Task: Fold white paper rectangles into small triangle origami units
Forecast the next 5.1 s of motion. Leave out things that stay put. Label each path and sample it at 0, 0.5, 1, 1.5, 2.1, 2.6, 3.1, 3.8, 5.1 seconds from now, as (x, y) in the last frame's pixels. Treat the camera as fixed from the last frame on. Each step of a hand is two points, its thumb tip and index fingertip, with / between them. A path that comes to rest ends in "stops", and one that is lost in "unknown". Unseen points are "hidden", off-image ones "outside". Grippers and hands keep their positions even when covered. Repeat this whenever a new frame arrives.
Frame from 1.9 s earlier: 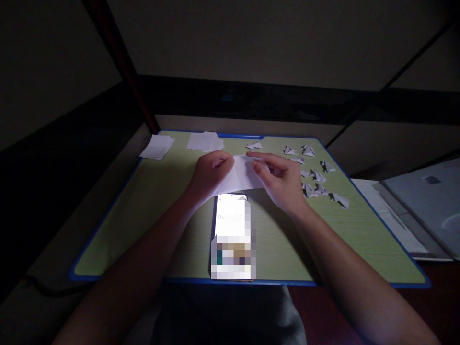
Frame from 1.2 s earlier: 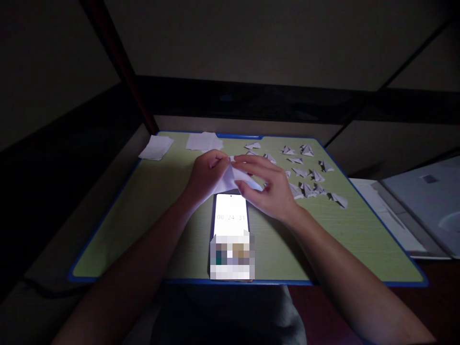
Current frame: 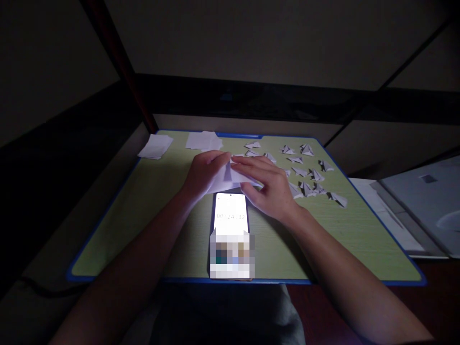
white paper sheet: (231, 176) (236, 176) (237, 177) (237, 177) (241, 180) (251, 189) (251, 189) (250, 166) (239, 171)
left hand: (229, 156)/(230, 166) (231, 159)/(231, 163) (236, 161)/(234, 164) (236, 162)/(236, 166) (236, 165)/(236, 171) (245, 176)/(244, 183) (243, 173)/(239, 179) (241, 170)/(242, 167) (238, 163)/(235, 168)
right hand: (241, 183)/(225, 168) (255, 160)/(246, 151) (241, 170)/(239, 171) (241, 173)/(239, 171) (245, 169)/(243, 161) (248, 175)/(250, 177) (254, 171)/(257, 176) (260, 152)/(262, 155) (245, 167)/(246, 155)

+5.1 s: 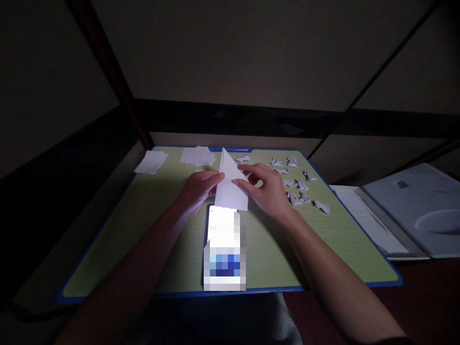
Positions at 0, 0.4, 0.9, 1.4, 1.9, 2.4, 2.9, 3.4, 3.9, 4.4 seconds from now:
white paper sheet: (230, 184) (234, 184) (232, 183) (230, 180) (231, 179) (232, 183) (232, 188) (230, 196) (233, 194) (233, 200)
left hand: (228, 177)/(227, 181) (229, 177)/(229, 185) (227, 178)/(222, 187) (226, 175)/(222, 182) (224, 175)/(221, 184) (228, 180)/(230, 177) (227, 181)/(231, 177) (230, 179)/(229, 189) (227, 183)/(225, 193) (235, 187)/(233, 194)
right hand: (235, 180)/(236, 169) (237, 178)/(236, 170) (244, 174)/(240, 175) (242, 174)/(246, 173) (238, 174)/(245, 181) (244, 176)/(244, 172) (245, 180)/(244, 172) (245, 181)/(243, 178) (245, 168)/(245, 170) (237, 180)/(241, 182)

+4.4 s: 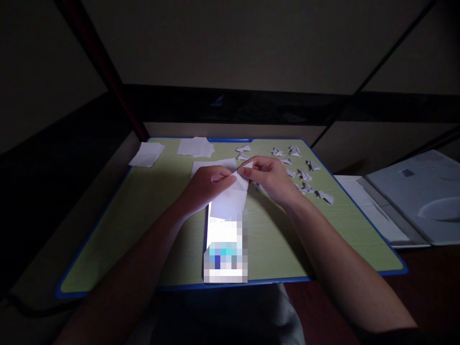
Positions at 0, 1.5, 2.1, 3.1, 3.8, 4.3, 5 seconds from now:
white paper sheet: (233, 192) (240, 188) (241, 189) (241, 185) (240, 186) (239, 182) (239, 176)
left hand: (235, 178)/(233, 185) (236, 178)/(235, 183) (235, 177)/(233, 187) (234, 176)/(231, 181) (233, 177)/(230, 184) (233, 177)/(229, 183) (229, 171)/(227, 177)
right hand: (237, 169)/(241, 173) (242, 166)/(244, 167) (239, 169)/(240, 171) (243, 161)/(243, 168) (249, 155)/(248, 164) (252, 153)/(248, 158) (248, 156)/(250, 165)

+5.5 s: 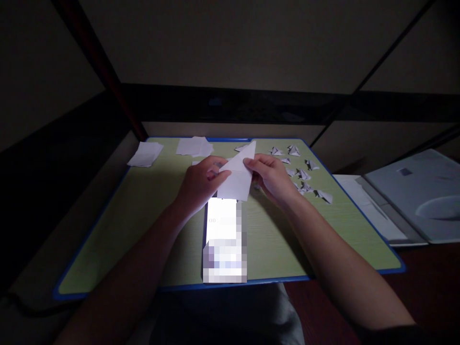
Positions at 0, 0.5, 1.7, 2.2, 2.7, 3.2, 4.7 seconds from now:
white paper sheet: (238, 175) (240, 176) (228, 169) (226, 169) (225, 170) (228, 177) (238, 187)
left hand: (228, 172)/(226, 166) (229, 173)/(227, 165) (218, 160)/(217, 165) (217, 161)/(217, 161) (221, 163)/(220, 157) (224, 168)/(229, 167) (223, 159)/(244, 171)
right hand: (243, 159)/(247, 168) (244, 159)/(249, 168) (237, 166)/(241, 169) (238, 163)/(234, 160) (243, 157)/(243, 180) (234, 165)/(232, 166) (235, 164)/(235, 169)

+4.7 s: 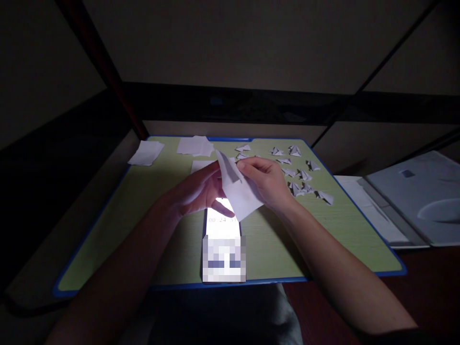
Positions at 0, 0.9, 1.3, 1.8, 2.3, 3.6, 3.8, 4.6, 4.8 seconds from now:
white paper sheet: (238, 188) (241, 190) (235, 188) (233, 187) (230, 186) (232, 186) (235, 187) (226, 186) (227, 183)
left hand: (223, 160)/(244, 171) (232, 175)/(239, 178) (231, 168)/(241, 171) (234, 174)/(242, 173) (233, 169)/(231, 173) (229, 167)/(224, 180) (231, 165)/(226, 179) (228, 167)/(231, 173) (226, 173)/(225, 175)
right hand: (236, 165)/(235, 169) (237, 163)/(237, 172) (230, 172)/(231, 161) (224, 189)/(229, 155) (232, 181)/(231, 168) (233, 173)/(233, 171) (235, 172)/(234, 174) (234, 173)/(226, 169) (238, 164)/(236, 179)

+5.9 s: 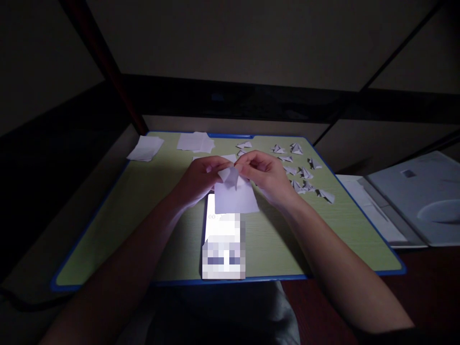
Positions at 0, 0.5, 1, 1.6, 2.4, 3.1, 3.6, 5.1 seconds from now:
left hand: (230, 176)/(233, 174) (237, 173)/(233, 177) (231, 171)/(230, 174) (231, 168)/(233, 171) (231, 172)/(234, 170) (232, 174)/(233, 173) (231, 175)/(226, 169) (234, 172)/(229, 163)

